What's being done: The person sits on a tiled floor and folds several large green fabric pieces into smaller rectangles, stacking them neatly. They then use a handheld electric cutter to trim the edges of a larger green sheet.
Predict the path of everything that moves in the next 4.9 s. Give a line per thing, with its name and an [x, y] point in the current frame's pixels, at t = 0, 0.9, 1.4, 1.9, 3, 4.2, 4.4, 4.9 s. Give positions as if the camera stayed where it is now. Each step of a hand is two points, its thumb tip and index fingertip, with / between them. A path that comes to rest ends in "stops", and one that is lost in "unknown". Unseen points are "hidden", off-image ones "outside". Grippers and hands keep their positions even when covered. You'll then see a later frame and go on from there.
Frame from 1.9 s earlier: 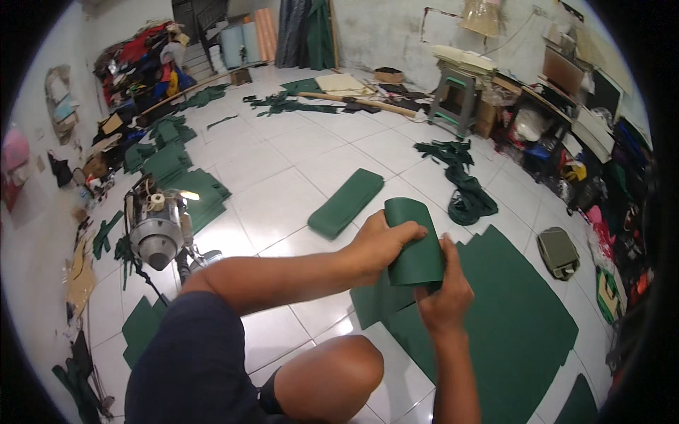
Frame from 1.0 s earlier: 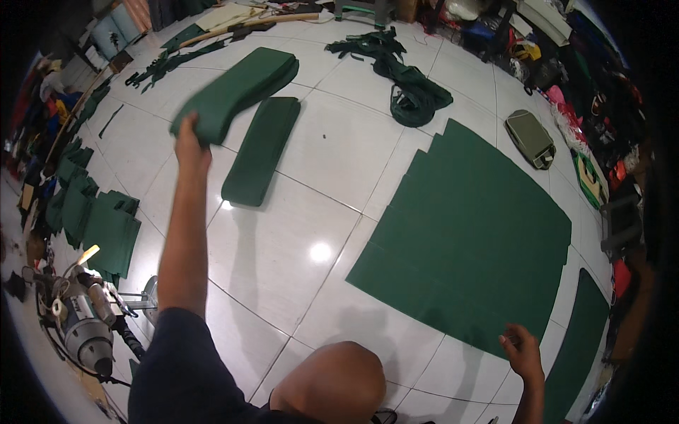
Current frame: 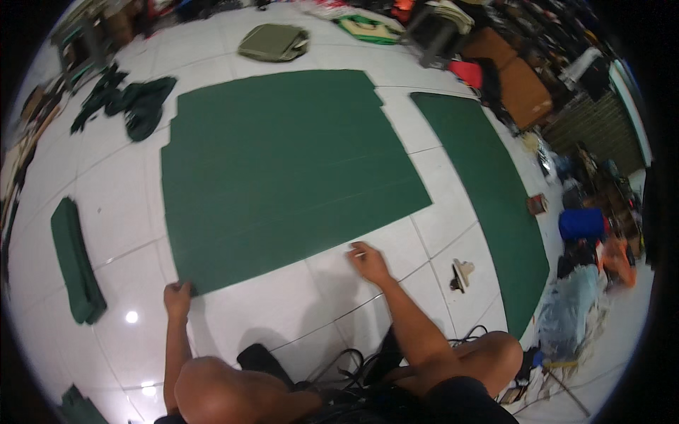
green fabric strip: [310, 235] [310, 235] [313, 216] [217, 237] [142, 213] [116, 203] [117, 176] [106, 178]
left hand: [187, 283]/[179, 286] [183, 274]/[185, 274] [185, 283]/[172, 280] [207, 237]/[199, 253] [50, 201]/[68, 189] [61, 263]/[53, 235] [97, 274]/[95, 251] [114, 299]/[118, 277]
right hand: [349, 255]/[352, 248] [339, 227]/[341, 230] [340, 218]/[341, 214] [205, 283]/[212, 270] [154, 215]/[151, 212] [33, 202]/[40, 167] unknown

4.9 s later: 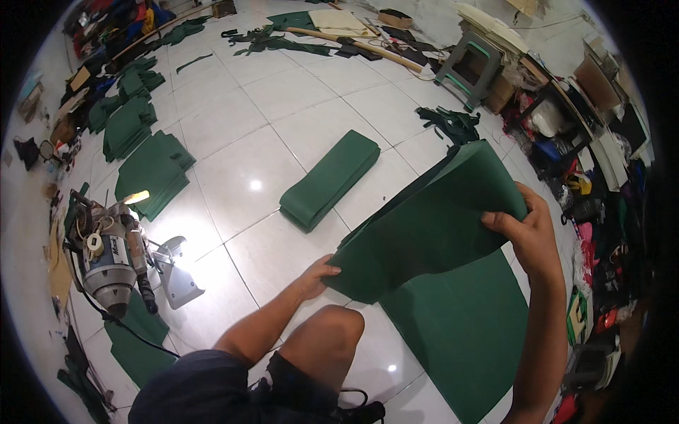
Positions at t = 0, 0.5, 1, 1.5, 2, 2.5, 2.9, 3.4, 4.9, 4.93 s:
green fabric strip: [430, 228] [395, 195] [407, 134] [366, 202] [356, 202] [359, 209] [365, 210] [363, 208] [370, 211] [369, 211]
left hand: [339, 272]/[350, 259] [303, 280]/[286, 264] [293, 288]/[276, 276] [297, 289]/[277, 275] [294, 289]/[273, 275] [295, 290]/[274, 276] stops
right hand: [490, 216]/[488, 192] [432, 185]/[436, 164] [428, 142]/[437, 119] [346, 255]/[348, 235] [334, 233]/[350, 224] [366, 206]/[371, 211] [374, 207]/[375, 212] [380, 206]/[384, 209] [392, 203]/[399, 209] [393, 202]/[398, 208]

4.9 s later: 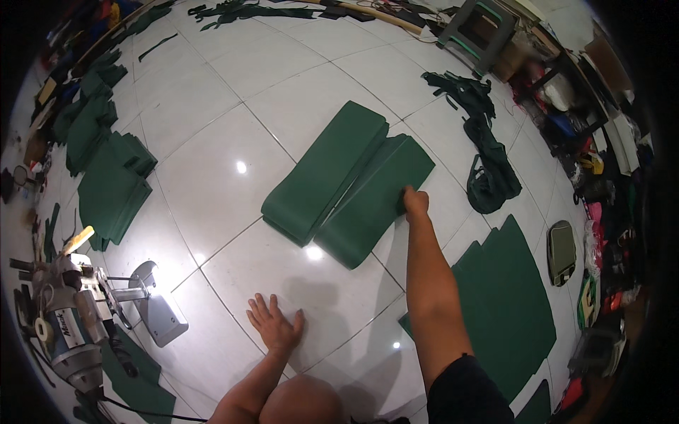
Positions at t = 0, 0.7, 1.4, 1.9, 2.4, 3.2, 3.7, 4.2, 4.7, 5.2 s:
green fabric strip: [375, 198] [368, 190] [368, 184] stops
left hand: [298, 314]/[271, 297] [298, 311]/[270, 295] [258, 302]/[244, 288] [220, 285]/[211, 279] outside unknown
right hand: [405, 186]/[409, 192] [398, 177]/[408, 178] [442, 388]/[450, 381] [461, 335]/[463, 324] [439, 326]/[440, 319] [431, 328]/[433, 320] [451, 338]/[451, 326] [502, 398]/[508, 384] outside/[493, 421] [475, 403]/[468, 403]

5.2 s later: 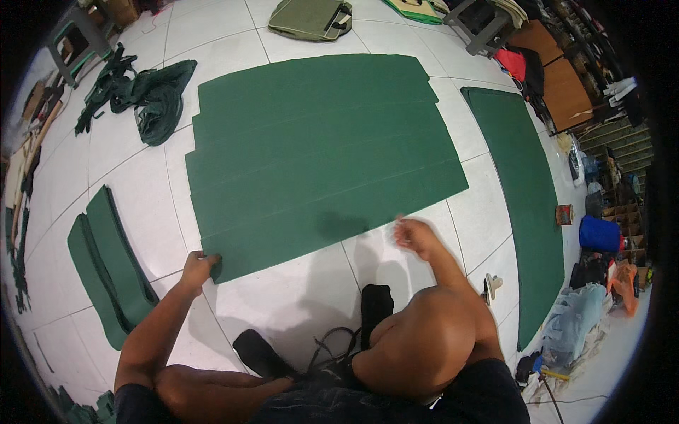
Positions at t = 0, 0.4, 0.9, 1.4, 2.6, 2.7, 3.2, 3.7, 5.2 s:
green fabric strip: [342, 219] [338, 215] [336, 214] [344, 203] outside hidden hidden [200, 20] [280, 247]
left hand: [215, 257]/[206, 256] [198, 261]/[198, 257] [191, 263]/[190, 257] [211, 272]/[197, 269] unknown
right hand: [398, 215]/[395, 220] [356, 221]/[360, 220] [352, 220]/[356, 221] [382, 215]/[376, 208] unknown

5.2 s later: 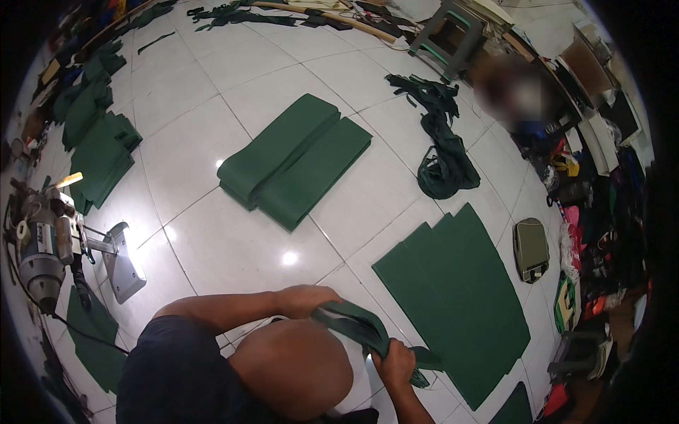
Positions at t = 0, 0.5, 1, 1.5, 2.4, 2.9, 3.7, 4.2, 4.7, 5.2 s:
green fabric strip: [363, 325] [363, 318] [362, 273] [315, 167] [314, 166] [315, 165] [315, 170] [320, 171] [317, 171] [315, 169]
left hand: [328, 327]/[340, 304] [329, 313]/[328, 282] [309, 280]/[302, 264] [283, 191]/[282, 193] [249, 149]/[236, 156] [252, 155]/[244, 161] [255, 155]/[247, 158] [274, 126]/[270, 140] [284, 144]/[271, 135] [287, 146]/[271, 133]
right hand: [371, 356]/[389, 347] [403, 358]/[416, 346] [443, 277]/[447, 256] [350, 144]/[338, 109] [302, 194]/[311, 215] [294, 189]/[305, 211] [294, 205]/[306, 202] [316, 163]/[333, 181] [313, 177]/[336, 181] [322, 178]/[334, 182]

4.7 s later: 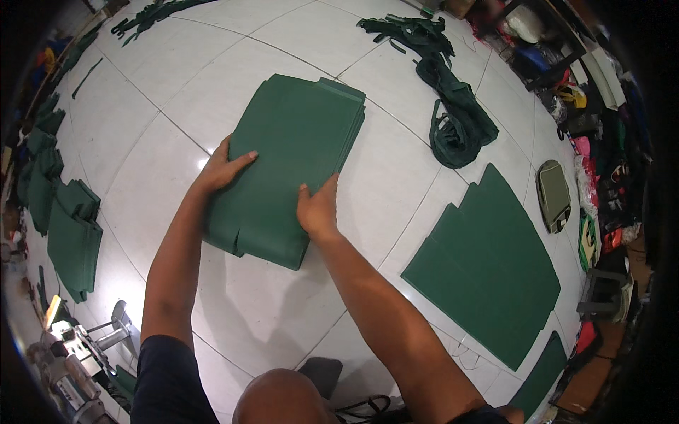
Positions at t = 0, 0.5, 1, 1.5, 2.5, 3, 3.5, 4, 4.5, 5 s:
green fabric strip: [258, 161] [257, 161] [243, 164] [249, 154] [395, 219] [395, 219] [395, 219] [395, 219] [395, 219] hidden
green fabric strip: [465, 314] [465, 314] [465, 314] [465, 314] [475, 320] [472, 322] [478, 325] [512, 338] [580, 353] hidden
left hand: [252, 153]/[234, 141] [257, 154]/[233, 138] [204, 227]/[207, 236] [219, 205]/[226, 210] [393, 271]/[382, 249] [432, 306]/[416, 297] [445, 305]/[441, 304] [520, 322]/[515, 308] [611, 333]/[608, 319] unknown
right hand: [304, 184]/[333, 176] [314, 181]/[330, 177] [414, 247]/[419, 233] [475, 301]/[480, 286] [486, 346]/[478, 345] [476, 333]/[473, 329] [478, 328]/[473, 329] [515, 354]/[516, 347] [589, 390]/[593, 367] unknown

